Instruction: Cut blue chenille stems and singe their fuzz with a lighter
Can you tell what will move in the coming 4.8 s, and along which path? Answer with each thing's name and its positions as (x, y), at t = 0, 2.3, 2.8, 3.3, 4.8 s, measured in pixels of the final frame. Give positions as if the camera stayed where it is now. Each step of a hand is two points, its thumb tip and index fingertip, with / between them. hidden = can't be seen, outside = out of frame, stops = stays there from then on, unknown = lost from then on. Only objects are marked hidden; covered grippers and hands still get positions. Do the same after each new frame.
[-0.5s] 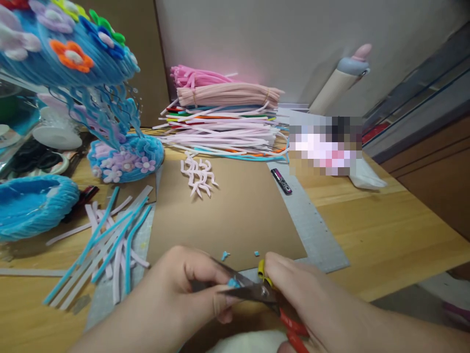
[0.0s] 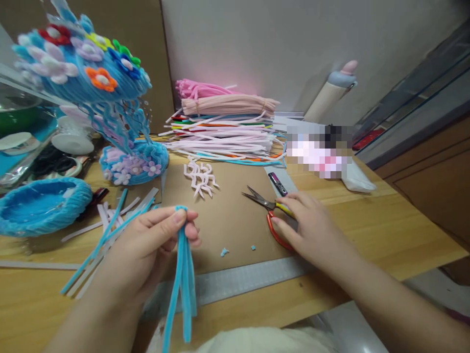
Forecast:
bundle of blue chenille stems: (183, 275) (232, 225) (234, 219) (236, 220) (236, 189)
right hand: (275, 219)/(272, 207) (230, 205)/(224, 204) (231, 212)/(228, 198) (230, 210)/(232, 206) (245, 196)/(247, 185)

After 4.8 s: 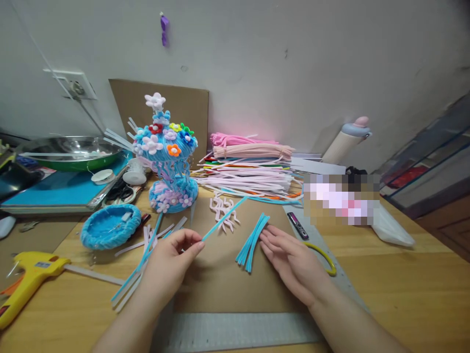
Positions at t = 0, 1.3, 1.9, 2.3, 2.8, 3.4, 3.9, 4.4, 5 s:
single blue chenille stem: (223, 219) (186, 175) (176, 173) (170, 172) (165, 172) (182, 189) (245, 261) (235, 321) (193, 340)
left hand: (206, 241)/(202, 243) (169, 192)/(169, 191) (169, 204)/(170, 204) (172, 206)/(171, 205) (172, 206)/(171, 205) (160, 206)/(156, 198) (223, 297)/(224, 291) (216, 334)/(212, 345) (189, 339)/(194, 342)
right hand: (267, 236)/(269, 225) (179, 186)/(176, 187) (169, 186)/(169, 191) (165, 190)/(163, 188) (164, 192)/(165, 180) (173, 207)/(185, 189) (223, 292)/(238, 258) (299, 317)/(317, 296) (210, 337)/(205, 349)

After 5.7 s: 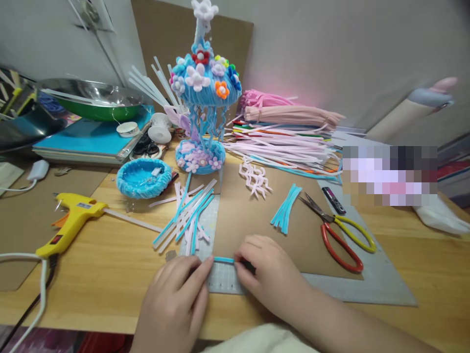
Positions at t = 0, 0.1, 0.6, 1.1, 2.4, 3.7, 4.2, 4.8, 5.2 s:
single blue chenille stem: (226, 261) (226, 260) (226, 262) (226, 273) (197, 285) (266, 269) (275, 197) (256, 191) (270, 207)
black and purple lighter: (333, 201) (333, 201) (333, 201) (333, 201) (333, 201) (333, 201) (333, 201) (348, 182) (311, 235)
left hand: (200, 282)/(214, 261) (201, 282)/(215, 260) (206, 278)/(216, 263) (165, 306)/(181, 295) (159, 310)/(168, 289) (247, 247)/(253, 237) (293, 202)/(293, 201) (270, 194)/(264, 196) (292, 211)/(282, 215)
right hand: (241, 262)/(238, 266) (240, 262)/(238, 266) (241, 261)/(237, 268) (239, 274)/(234, 281) (213, 284)/(207, 291) (269, 236)/(269, 243) (311, 215)/(299, 216) (343, 185)/(336, 181) (301, 227)/(299, 240)

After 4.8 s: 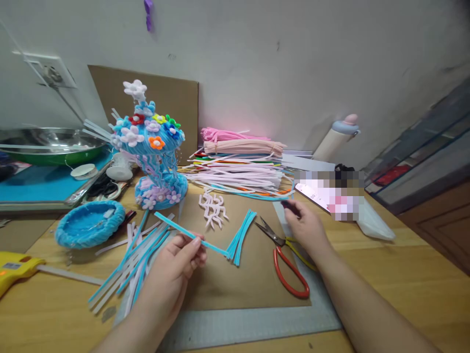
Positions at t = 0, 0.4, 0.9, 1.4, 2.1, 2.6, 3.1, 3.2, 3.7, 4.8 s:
single blue chenille stem: (192, 234) (207, 248) (194, 238) (184, 234) (179, 234) (175, 232) (173, 232) (172, 232) (187, 237) (185, 232)
black and purple lighter: (291, 208) (250, 272) (257, 255) (255, 258) (255, 260) (254, 262) (254, 263) (256, 260) (252, 258) (260, 257)
left hand: (203, 237)/(201, 238) (222, 252)/(219, 255) (191, 230)/(191, 233) (186, 233)/(182, 231) (181, 232)/(179, 231) (178, 230)/(176, 228) (175, 230)/(172, 229) (175, 229)/(172, 229) (186, 228)/(186, 231) (188, 229)/(183, 229)
right hand: (284, 212)/(280, 208) (231, 267)/(235, 279) (247, 252)/(237, 257) (242, 262)/(249, 264) (247, 264)/(249, 269) (247, 267)/(253, 272) (247, 267)/(253, 273) (246, 264)/(254, 272) (250, 254)/(247, 270) (247, 259)/(252, 260)

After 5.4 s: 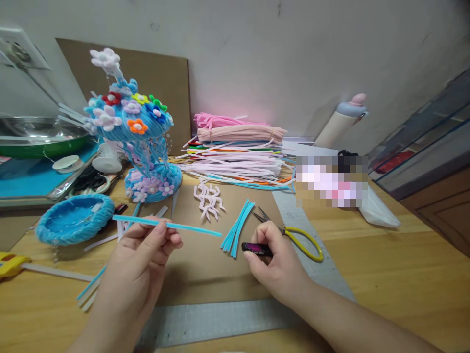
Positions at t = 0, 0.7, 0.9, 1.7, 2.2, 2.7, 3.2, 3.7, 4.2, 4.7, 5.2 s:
single blue chenille stem: (167, 225) (169, 224) (168, 225) (171, 226) (173, 226) (173, 226) (167, 225) (172, 212) (183, 226) (188, 258) (205, 262)
black and purple lighter: (257, 249) (258, 246) (250, 245) (258, 246) (256, 250) (256, 250) (260, 235) (272, 228) (269, 227) stops
left hand: (169, 222)/(165, 223) (167, 222)/(163, 223) (168, 222)/(164, 224) (167, 223)/(165, 224) (174, 224)/(170, 227) (170, 223)/(166, 227) (171, 221)/(166, 223) (179, 229)/(173, 235) (175, 220)/(185, 220) (194, 238)/(189, 224) (202, 213)/(201, 202)
right hand: (248, 253)/(259, 248) (246, 246)/(256, 246) (244, 244)/(250, 250) (249, 249)/(255, 253) (248, 253)/(253, 254) (247, 254)/(253, 257) (265, 224)/(258, 237) (273, 211)/(267, 227) (270, 212)/(265, 227) (269, 212)/(262, 227) (269, 210)/(261, 225)

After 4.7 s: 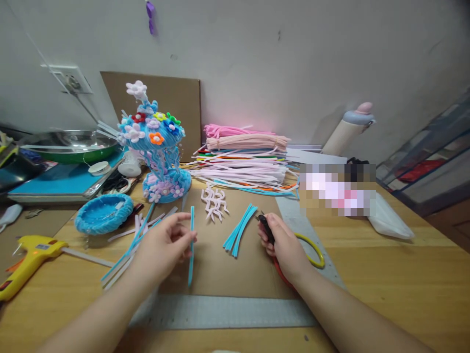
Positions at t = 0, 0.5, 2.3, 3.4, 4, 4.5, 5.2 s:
single blue chenille stem: (192, 245) (206, 250) stops
single blue chenille stem: hidden hidden hidden (244, 212) (223, 241) (209, 233) (182, 219)
black and purple lighter: (267, 228) (267, 226) (264, 221) hidden (248, 253) (250, 249) (253, 248)
left hand: (199, 233)/(196, 222) (207, 213)/(207, 203) (201, 204)/(201, 207) (247, 216)/(241, 220) (224, 230)/(220, 228) (200, 222)/(200, 220) (169, 212)/(171, 210)
right hand: (267, 214)/(262, 228) (268, 213)/(260, 226) (256, 220)/(256, 224) unknown

